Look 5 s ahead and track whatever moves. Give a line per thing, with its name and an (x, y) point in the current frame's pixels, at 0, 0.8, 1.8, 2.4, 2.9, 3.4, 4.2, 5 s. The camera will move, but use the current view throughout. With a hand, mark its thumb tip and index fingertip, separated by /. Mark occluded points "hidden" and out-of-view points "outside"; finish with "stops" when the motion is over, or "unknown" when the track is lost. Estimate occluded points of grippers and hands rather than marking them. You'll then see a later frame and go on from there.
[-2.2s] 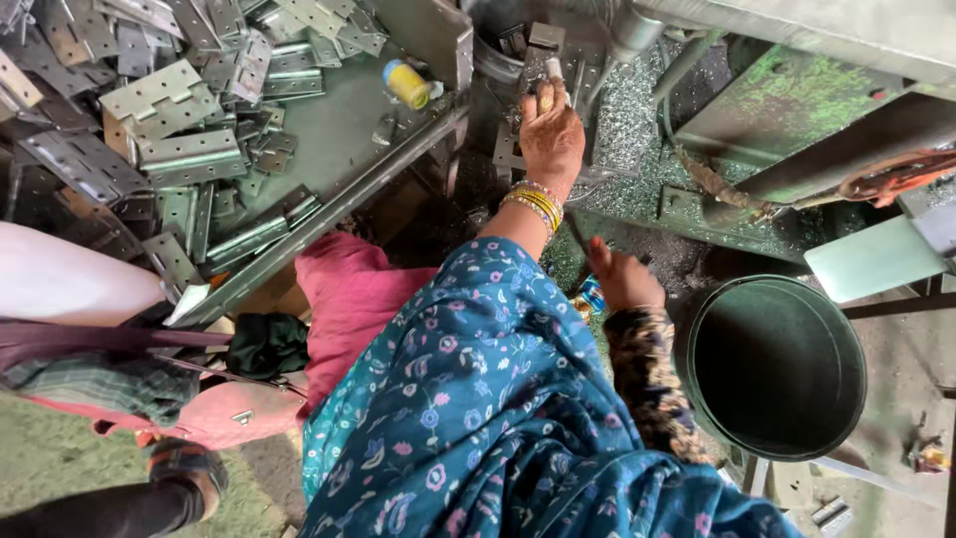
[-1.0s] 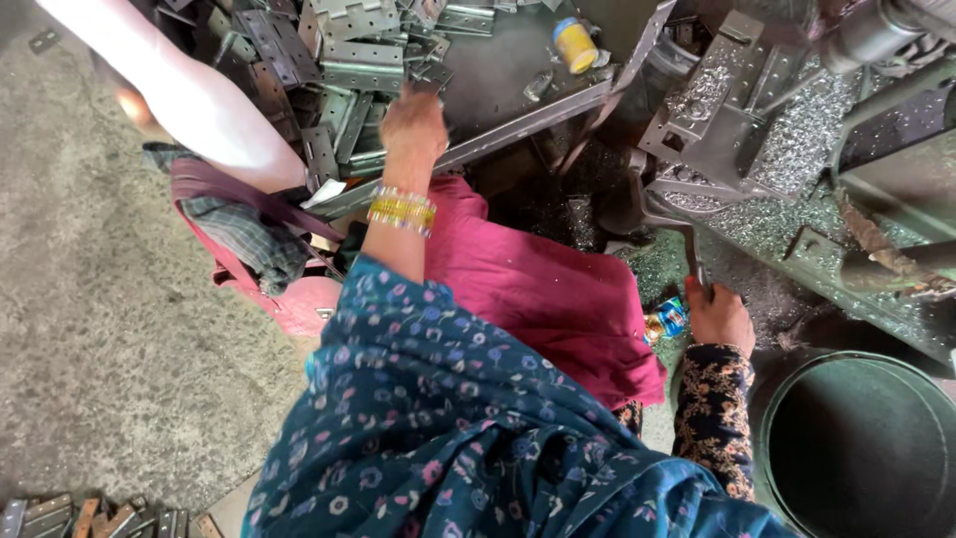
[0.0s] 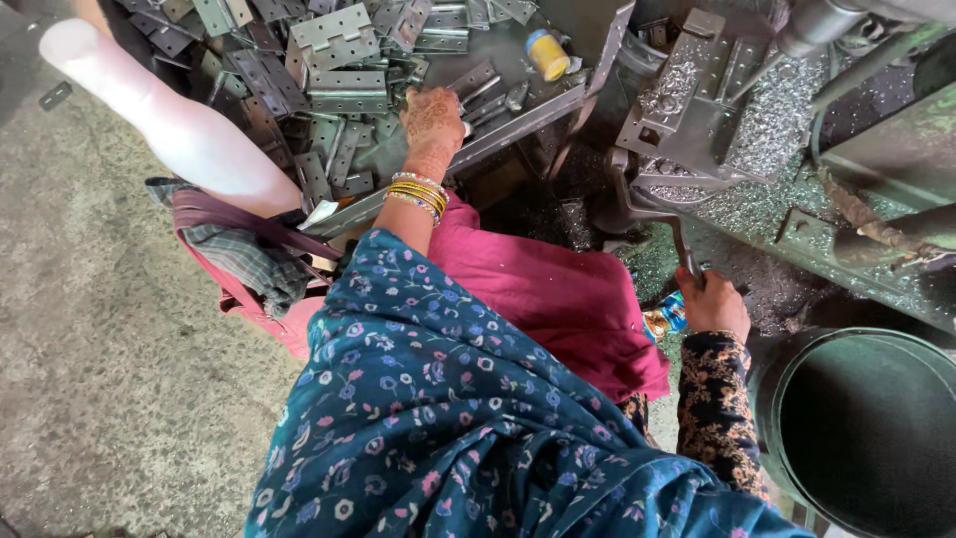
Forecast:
bent metal lever handle: (675, 232) (680, 239) (680, 244) (662, 248) (697, 243) (685, 238) (669, 246) (670, 241)
steel hinge: (456, 123) (701, 135) (718, 96) (733, 73) (702, 168) (698, 146) (711, 117) (716, 91)
left hand: (458, 126)/(451, 99) (695, 183)/(678, 158) (696, 131)/(693, 116) (711, 108)/(710, 82) (691, 178)/(705, 164) (688, 181)/(677, 144) (703, 136)/(702, 112) (700, 124)/(700, 99)
right hand: (678, 271)/(699, 287) (691, 256)/(697, 283) (697, 270)/(700, 306) (674, 280)/(672, 308) (757, 234)/(749, 244) (713, 243)/(724, 254) (681, 270)/(689, 298) (675, 273)/(687, 296)

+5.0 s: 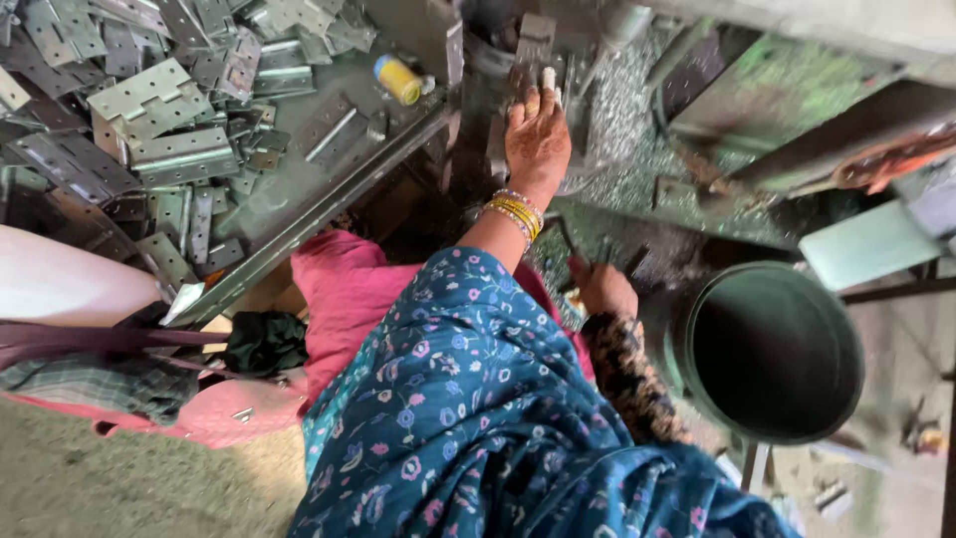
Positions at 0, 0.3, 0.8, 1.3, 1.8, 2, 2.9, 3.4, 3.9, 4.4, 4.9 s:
bent metal lever handle: (563, 229) (558, 234) (566, 244) (567, 221) (567, 228) (568, 227) (563, 236) (571, 226) (564, 232) (558, 235) (581, 237)
steel hinge: (565, 84) (564, 78) (563, 59) hidden hidden hidden hidden hidden hidden hidden hidden
steel hinge: (327, 130) (327, 130) (327, 130) (342, 127) (548, 161) (570, 118) (562, 120) (564, 103) (569, 86) (572, 72) (565, 144)
left hand: (559, 117)/(553, 94) (558, 118)/(552, 99) (570, 100)/(563, 82) (314, 115)/(312, 99) (552, 167)/(553, 163) (548, 128)/(549, 114) (562, 147)/(551, 125) (558, 139)/(550, 132) (560, 114)/(552, 94) (560, 104)/(557, 81) (550, 180)/(550, 153)
right hand: (574, 258)/(591, 276) (569, 265)/(587, 281) (565, 273)/(581, 288) (572, 262)/(594, 272) (571, 254)/(594, 266) (571, 251)/(590, 264) (573, 262)/(589, 276) (586, 252)/(592, 251) (579, 254)/(595, 278) (576, 257)/(588, 283) (611, 219)/(621, 224)

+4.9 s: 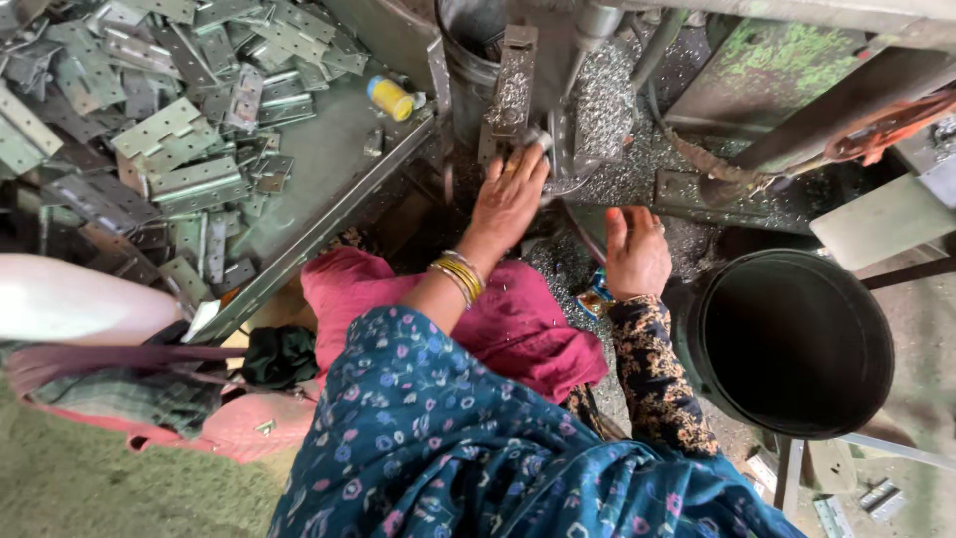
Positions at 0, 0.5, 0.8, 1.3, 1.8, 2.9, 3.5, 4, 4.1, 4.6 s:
bent metal lever handle: (583, 233) (581, 234) (576, 234) (566, 240) (567, 233) (569, 231) (569, 238) (576, 214) (576, 215) (569, 222)
steel hinge: (556, 142) (569, 110) (558, 122) (555, 114) (557, 99) (559, 87) (560, 73) hidden hidden hidden
left hand: (548, 179)/(545, 154) (570, 143)/(565, 124) (562, 163)/(549, 157) (566, 148)/(546, 138) (552, 135)/(544, 123) (551, 121)/(543, 109) (563, 101)/(554, 92) (224, 124)/(185, 103) (208, 131)/(191, 116) (390, 136)/(390, 126)
right hand: (610, 212)/(622, 217) (609, 216)/(619, 234) (598, 221)/(607, 238) (583, 255)/(593, 269) (582, 255)/(599, 284) (586, 258)/(603, 283) (577, 271)/(594, 288) (595, 250)/(614, 265) (594, 250)/(613, 264) (585, 256)/(602, 267)

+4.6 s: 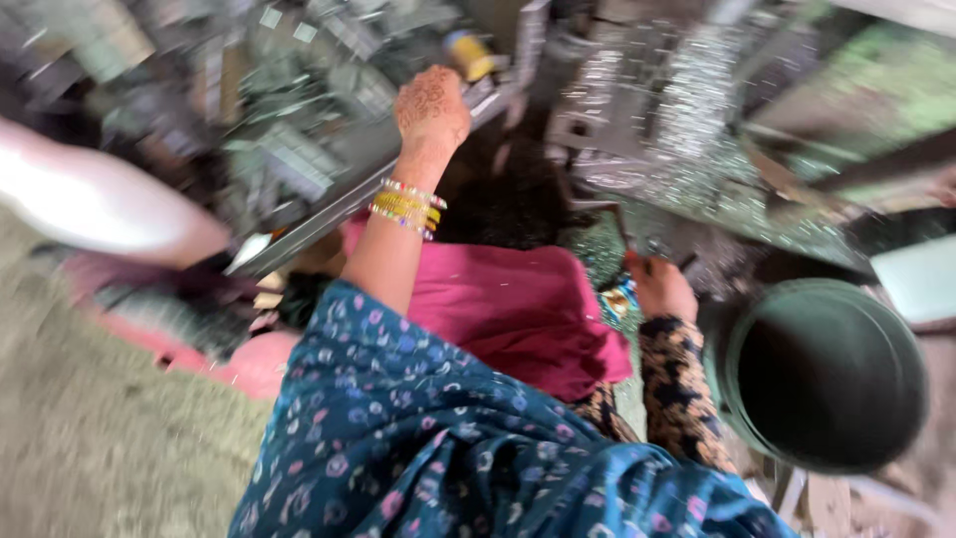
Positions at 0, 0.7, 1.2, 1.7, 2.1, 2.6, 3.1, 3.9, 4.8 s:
bent metal lever handle: (618, 218) (625, 222) (616, 234) (613, 232) (612, 231) (610, 232) (641, 234) (614, 243) (615, 236)
steel hinge: (472, 102) (636, 108) (636, 101) (642, 88) (645, 73) (652, 57) (666, 119) (640, 98) (643, 71)
left hand: (455, 97)/(456, 87) (631, 149)/(619, 142) (623, 148)/(613, 131) (631, 121)/(624, 99) (633, 104)/(627, 89) (638, 85)/(634, 74) (652, 148)/(666, 130) (633, 131)/(622, 112) (633, 109)/(625, 89)
right hand: (629, 256)/(643, 270) (631, 246)/(647, 265) (629, 257)/(640, 278) (625, 260)/(636, 286) (621, 263)/(634, 286) (616, 268)/(626, 286) (675, 216)/(685, 224) (621, 258)/(635, 279) (631, 254)/(638, 283)

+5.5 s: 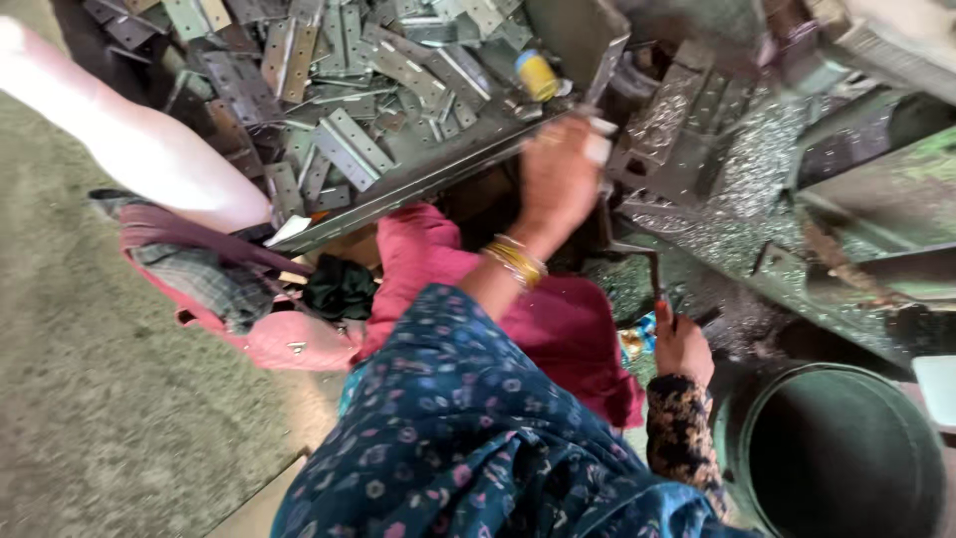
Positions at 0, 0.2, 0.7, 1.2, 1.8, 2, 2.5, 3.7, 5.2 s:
bent metal lever handle: (653, 263) (648, 265) (649, 261) (652, 284) (656, 270) (641, 274) (641, 271) (672, 286) (651, 272)
steel hinge: hidden hidden (462, 92) (683, 170) (688, 152) (689, 149) (700, 131) (679, 201) (707, 127)
left hand: (587, 153)/(592, 126) (491, 93)/(495, 60) (447, 105)/(454, 78) (677, 219)/(682, 188) (676, 184)/(674, 152) (674, 182)/(670, 156) (682, 164)/(684, 132) (658, 213)/(668, 193) (689, 164)/(683, 156)
right hand: (664, 313)/(669, 329) (649, 309)/(658, 331) (652, 304)/(656, 323) (662, 297)/(662, 316) (668, 293)/(668, 322) (651, 300)/(655, 321) (651, 300)/(656, 329) (725, 282)/(724, 284) (665, 304)/(667, 315)

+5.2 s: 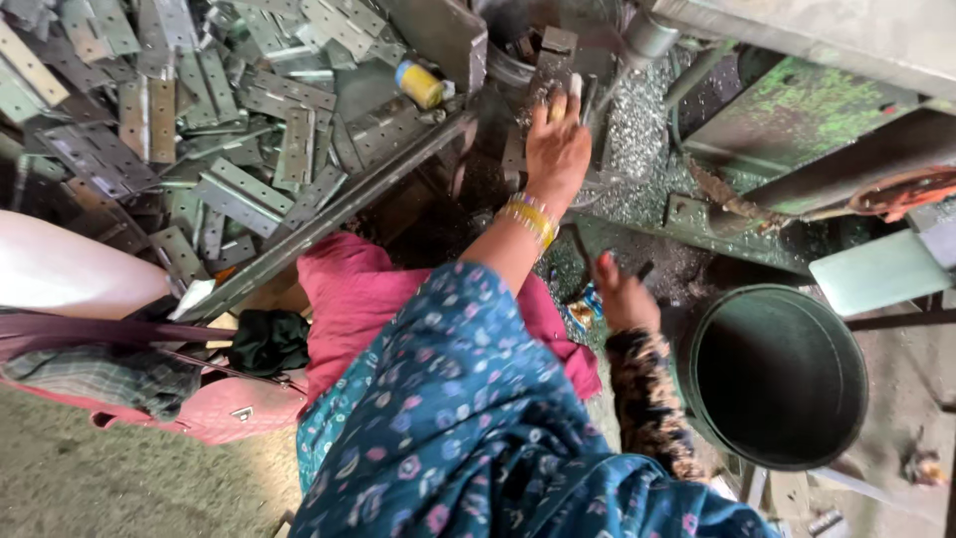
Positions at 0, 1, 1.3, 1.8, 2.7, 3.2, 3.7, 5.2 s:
steel hinge: (385, 133) (395, 127) (398, 125) (432, 110) (584, 130) (585, 117) (588, 93) (579, 156)
left hand: (581, 135)/(574, 130) (427, 125)/(409, 93) (395, 127)/(369, 67) (436, 127)/(434, 109) (573, 153)/(568, 134) (578, 143)/(571, 116) (582, 125)/(576, 106) (575, 178)/(562, 154)
right hand: (597, 270)/(603, 279) (594, 274)/(601, 298) (598, 272)/(600, 289) (593, 266)/(597, 284) (596, 266)/(601, 296) (604, 259)/(613, 285) (595, 265)/(600, 292) (609, 243)/(614, 252)

